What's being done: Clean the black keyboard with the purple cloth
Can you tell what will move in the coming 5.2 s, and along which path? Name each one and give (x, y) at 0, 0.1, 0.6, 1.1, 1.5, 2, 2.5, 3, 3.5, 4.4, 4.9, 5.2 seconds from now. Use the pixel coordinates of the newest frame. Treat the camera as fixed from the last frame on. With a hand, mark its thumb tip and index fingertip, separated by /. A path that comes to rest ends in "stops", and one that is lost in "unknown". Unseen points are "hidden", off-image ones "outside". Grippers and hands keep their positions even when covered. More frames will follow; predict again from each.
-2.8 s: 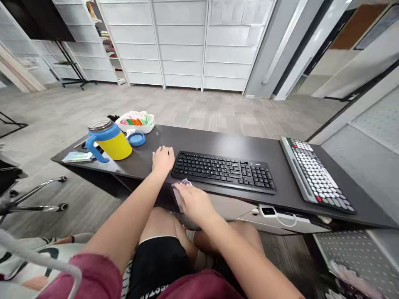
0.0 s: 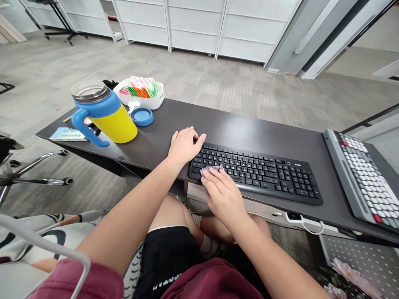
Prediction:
purple patterned cloth: (212, 170) (212, 173) (216, 181) (237, 167) (218, 174) (230, 193) (334, 169) (268, 157) (216, 148) (226, 151) (281, 159) (307, 164)
left hand: (204, 135)/(198, 141) (204, 135)/(198, 142) (203, 135)/(198, 143) (197, 135)/(198, 139) (199, 135)/(198, 143) (198, 134)/(197, 140) stops
right hand: (208, 186)/(198, 181) (208, 189)/(198, 183) (214, 200)/(204, 195) (238, 179)/(231, 165) (212, 190)/(205, 178) (236, 202)/(224, 194) (337, 172)/(328, 168) (271, 162)/(267, 161) (204, 149)/(202, 148) (225, 163)/(216, 156) (290, 159)/(282, 154) (320, 167)/(311, 163)

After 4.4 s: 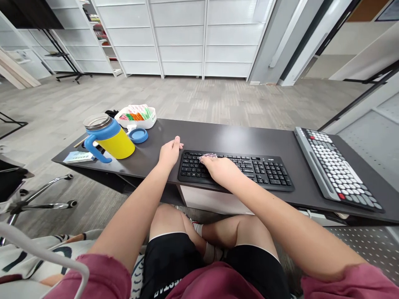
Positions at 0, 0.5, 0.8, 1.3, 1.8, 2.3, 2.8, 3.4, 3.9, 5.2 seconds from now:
purple patterned cloth: (209, 156) (255, 157) (280, 159) hidden hidden hidden hidden (186, 154) (189, 155) (277, 160)
right hand: (209, 165)/(202, 161) (260, 156)/(256, 153) (289, 160)/(284, 158) (265, 163)/(260, 161) (255, 162)/(252, 164) (220, 158)/(219, 159) (184, 156)/(184, 157) (184, 162)/(183, 162) (181, 163)/(179, 162) (282, 159)/(278, 154)

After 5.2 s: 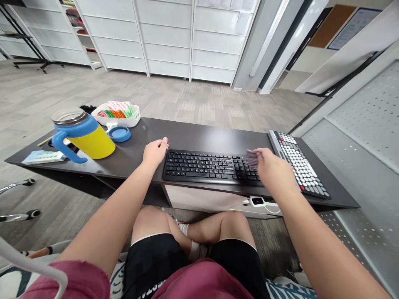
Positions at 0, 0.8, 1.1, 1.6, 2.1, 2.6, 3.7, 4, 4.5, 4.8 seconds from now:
purple patterned cloth: (253, 159) (251, 161) (231, 162) (209, 161) (179, 160) (173, 164) (266, 172) (251, 173) (231, 170) (213, 169)
right hand: (257, 158)/(254, 154) (245, 168)/(242, 168) (226, 166)/(223, 167) (204, 165)/(201, 167) (171, 165)/(171, 166) (171, 173)/(165, 169) (258, 174)/(255, 169) (242, 174)/(238, 170) (224, 174)/(219, 170) (206, 173)/(201, 170)

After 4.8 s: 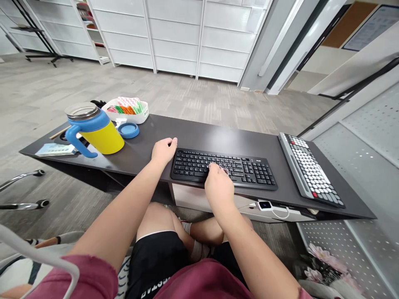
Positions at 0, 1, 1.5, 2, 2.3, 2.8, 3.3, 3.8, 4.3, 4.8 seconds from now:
purple patterned cloth: (223, 169) (209, 169) (198, 167) (180, 165) (179, 166) (282, 173) (274, 180) (273, 180) (234, 172) (197, 169)
right hand: (215, 173)/(210, 170) (202, 170)/(196, 171) (191, 170)/(185, 168) (171, 172)/(166, 168) (179, 174)/(172, 170) (285, 173)/(279, 169) (266, 180)/(263, 176) (263, 180)/(260, 176) (229, 176)/(226, 172) (190, 174)/(185, 170)

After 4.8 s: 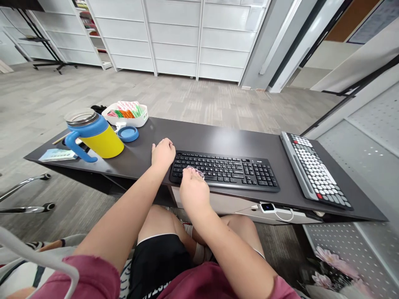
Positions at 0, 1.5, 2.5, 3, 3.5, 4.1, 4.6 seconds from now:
purple patterned cloth: (196, 172) (261, 189) (250, 165) stops
right hand: (189, 177)/(184, 173) (259, 183)/(258, 178) (252, 166)/(245, 167) (248, 170)/(244, 169) (248, 168)/(245, 169) (247, 168)/(244, 169) (249, 169)/(247, 171)

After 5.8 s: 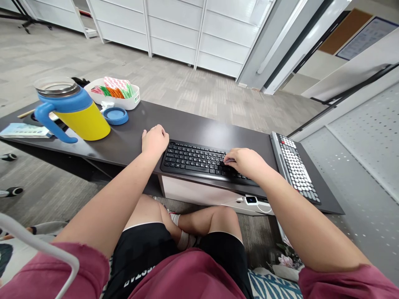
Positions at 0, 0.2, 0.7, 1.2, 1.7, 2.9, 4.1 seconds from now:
purple patterned cloth: (229, 161) (228, 160) (225, 194) (244, 237) (237, 240) (237, 231) (230, 210)
left hand: (163, 133)/(165, 134) (163, 133)/(165, 134) (162, 131)/(164, 132) (227, 215)/(230, 211) (234, 226)/(229, 222) (232, 219)/(228, 223) (213, 200)/(210, 202)
right hand: (229, 162)/(226, 164) (225, 162)/(223, 164) (219, 185)/(217, 183) (237, 206)/(227, 205) (235, 216)/(231, 206) (232, 222)/(230, 220) (224, 202)/(221, 200)

